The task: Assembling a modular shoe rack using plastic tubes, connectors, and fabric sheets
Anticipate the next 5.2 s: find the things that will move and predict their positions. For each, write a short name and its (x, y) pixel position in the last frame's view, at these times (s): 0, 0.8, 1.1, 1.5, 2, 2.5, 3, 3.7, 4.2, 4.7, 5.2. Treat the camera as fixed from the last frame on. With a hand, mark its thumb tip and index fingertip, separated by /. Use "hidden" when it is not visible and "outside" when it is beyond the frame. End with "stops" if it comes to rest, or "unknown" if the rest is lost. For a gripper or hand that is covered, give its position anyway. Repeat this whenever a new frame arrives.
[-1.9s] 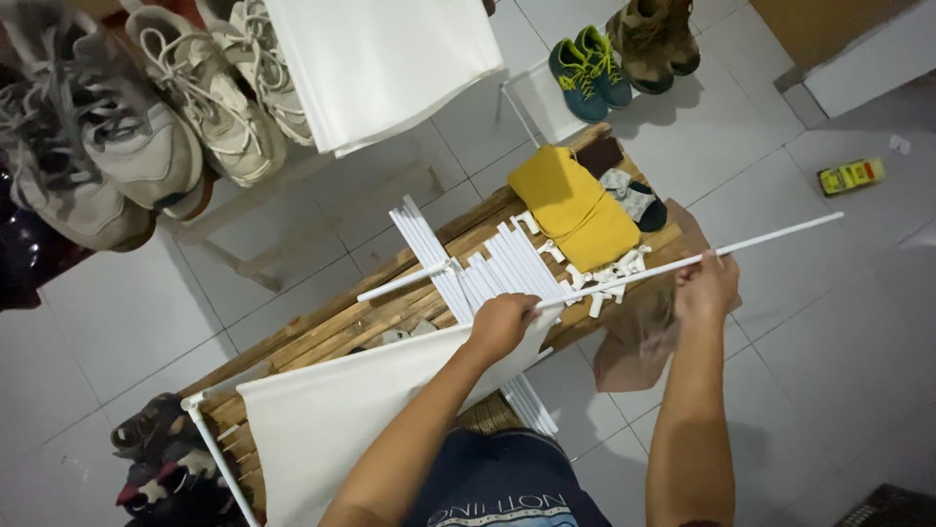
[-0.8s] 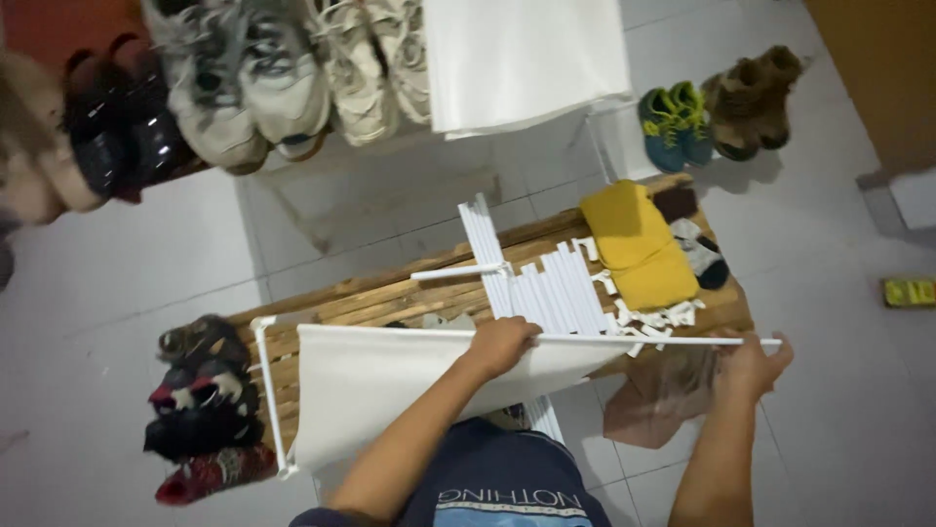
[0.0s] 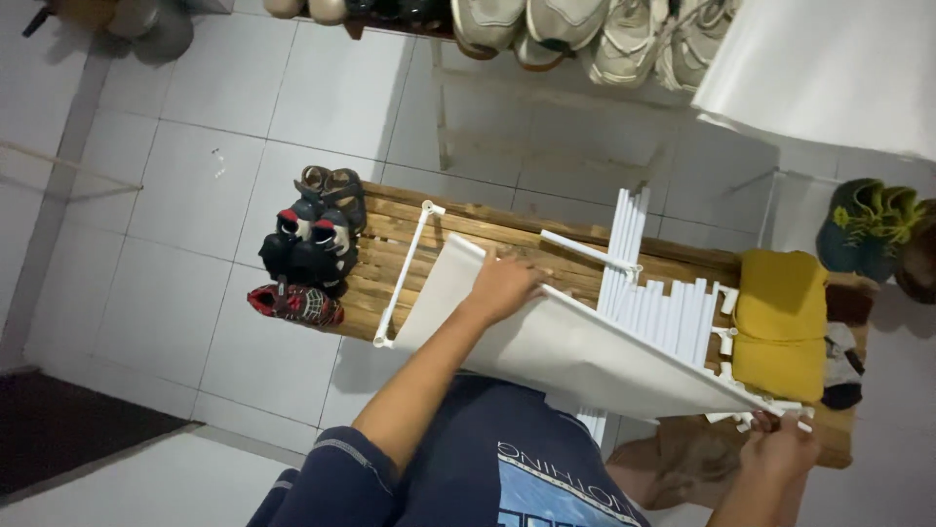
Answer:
white fabric shelf sheet: (548, 344) (540, 347) (529, 342) (519, 323) (516, 313) (515, 317) (512, 322) (514, 322) (527, 323) (518, 336) (522, 328)
long white plastic tube: (622, 328) (596, 325) (590, 312) (593, 305) (588, 299) (588, 304) (587, 306) (591, 307) (582, 291) (563, 286) (555, 273)
white tube end frame with connectors: (405, 274) (405, 274) (405, 274) (402, 252) (406, 273) (401, 279) (397, 282) (398, 284) (391, 289) (376, 291) (367, 287)
left hand: (545, 292)/(548, 276) (551, 300)/(549, 292) (543, 285)/(548, 276) (446, 195)/(444, 186) (458, 193)/(461, 211) (453, 200)/(455, 219) (459, 206)/(455, 225) (466, 218)/(452, 231) (435, 209)/(431, 228) (413, 205)/(406, 227) (407, 199)/(396, 221)
right hand: (790, 410)/(800, 413) (609, 304)/(617, 285) (534, 287)/(535, 282) (536, 274)/(540, 276) (532, 265)/(536, 267) (533, 272)/(533, 270) (530, 276)/(534, 272) (524, 271)/(529, 271) (715, 329)/(733, 326) (640, 405)/(643, 416) (597, 414)/(613, 402)

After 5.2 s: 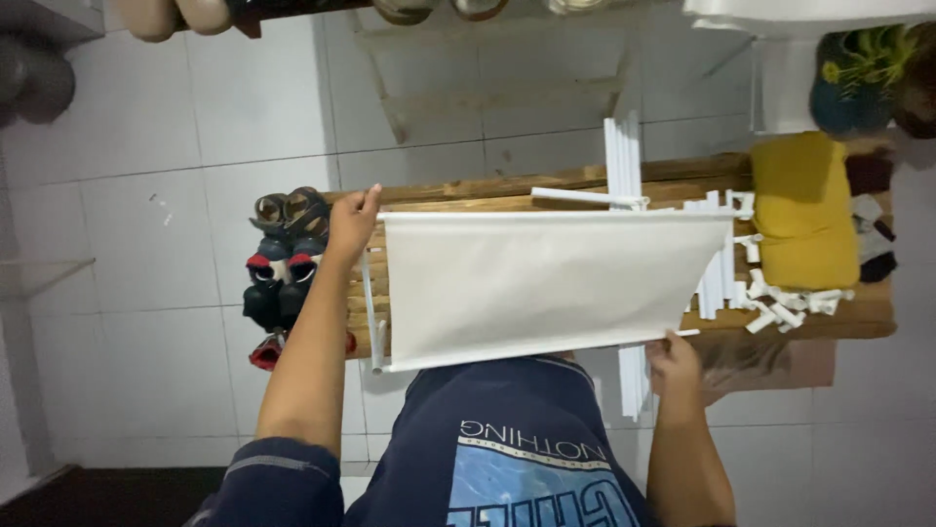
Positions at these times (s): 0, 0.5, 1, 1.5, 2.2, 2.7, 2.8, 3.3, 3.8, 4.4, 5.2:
white fabric shelf sheet: (541, 283) (536, 270) (530, 269) (514, 271) (527, 277) (548, 267) (545, 263) (537, 263) (544, 269) (521, 265) (533, 263)
long white plastic tube: (559, 215) (529, 195) (530, 193) (500, 193) (506, 190) (533, 194) (530, 192) (516, 192) (521, 198) (508, 195) (522, 190)
white tube end frame with connectors: (635, 202) (635, 202) (635, 202) (635, 202) (635, 202) (651, 250) (644, 246) (687, 264) (809, 261) (765, 265) (768, 271)
white tube end frame with connectors: (370, 296) (352, 288) (353, 285) (325, 270) (349, 279) (391, 282) (388, 280) (370, 281) (373, 286) (347, 286) (360, 284)
left hand: (379, 186)/(375, 214) (357, 173)/(344, 203) (374, 180)/(371, 195) (586, 168)/(564, 164) (665, 177)/(639, 181) (665, 194)/(639, 205) (656, 192)/(632, 206) (650, 186)/(621, 204) (671, 194)/(649, 210) (654, 189)/(634, 200) (678, 184)/(656, 189)
right hand: (636, 340)/(648, 323) (717, 322)/(728, 304) (722, 312)/(736, 298) (697, 320)/(717, 301) (658, 366)/(659, 340) (617, 300)/(621, 294) (611, 303)/(615, 289) (680, 307)/(678, 299) (787, 325)/(791, 313) (756, 327)/(760, 311) (745, 339)/(756, 314)

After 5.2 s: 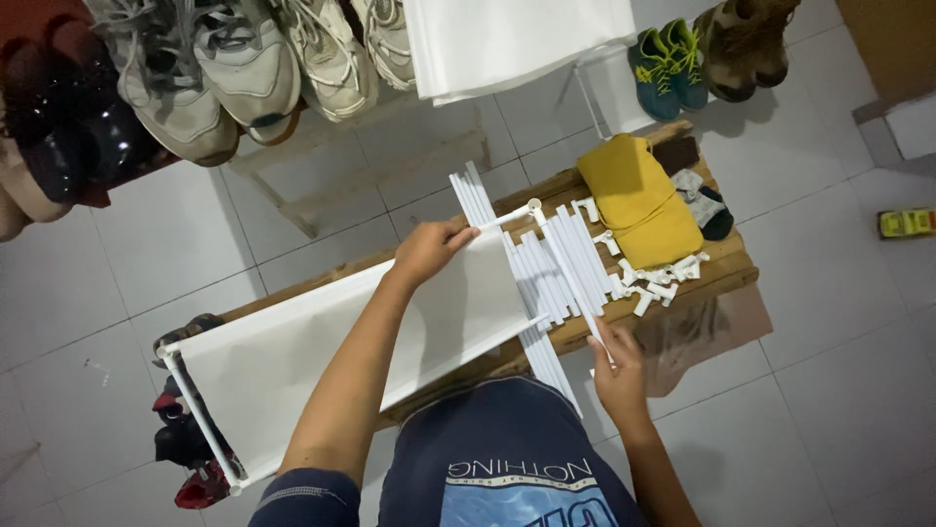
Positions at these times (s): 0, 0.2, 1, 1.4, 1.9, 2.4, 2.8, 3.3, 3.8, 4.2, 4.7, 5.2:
long white plastic tube: (348, 278) (348, 279) (363, 272) (361, 277) (360, 273) (367, 276) (360, 286) (354, 284) (356, 270) (358, 265) stops
white tube end frame with connectors: (570, 281) (568, 280) (570, 266) (565, 262) (564, 268) (572, 272) (563, 267) (559, 254) stops
white tube end frame with connectors: (200, 416) (201, 416) (209, 413) (213, 417) (210, 408) (217, 410) (210, 408) (212, 397) (211, 391) (214, 393) (210, 395) (206, 395)
left hand: (476, 232)/(470, 238) (478, 230)/(474, 235) (476, 235)/(479, 221) (463, 234)/(476, 223) (466, 234)/(477, 223) (527, 309)/(531, 308) (541, 316)/(542, 314) (540, 309)/(539, 308) (555, 350)/(557, 322) (567, 353)/(572, 336) (571, 354)/(572, 343) (567, 354)/(563, 346)
right hand: (592, 339)/(592, 315) (583, 344)/(582, 315) (596, 321)/(599, 298) (580, 310)/(583, 289) (533, 192)/(535, 196) (541, 197)/(536, 195) (540, 232)/(547, 202) (563, 295)/(564, 284) (563, 288)/(563, 284) stops

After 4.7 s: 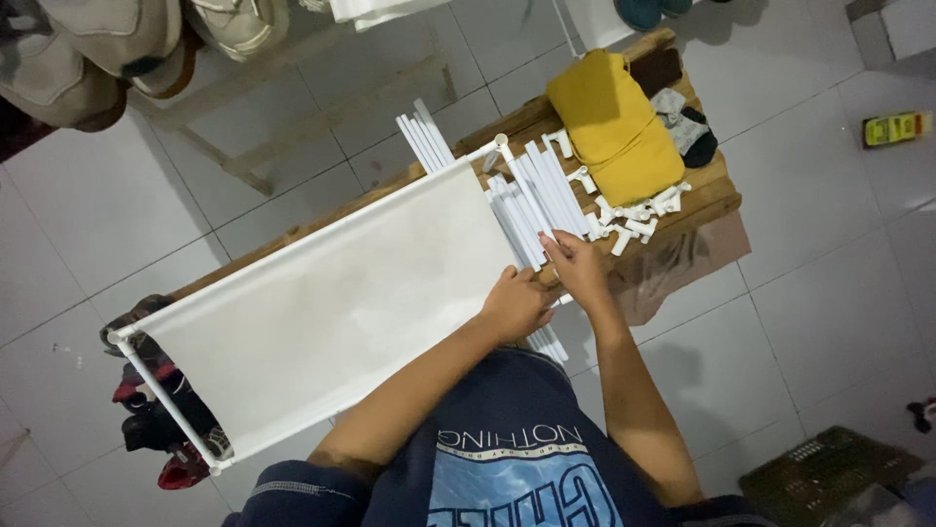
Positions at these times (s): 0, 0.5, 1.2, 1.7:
white fabric shelf sheet: (336, 300) (338, 299) (343, 305) (373, 305)
long white plastic tube: (310, 237) (310, 233) (316, 232) (336, 224)
left hand: (556, 313)/(556, 300) (552, 310)/(548, 302) (551, 306)/(552, 284) (132, 450)/(138, 436)

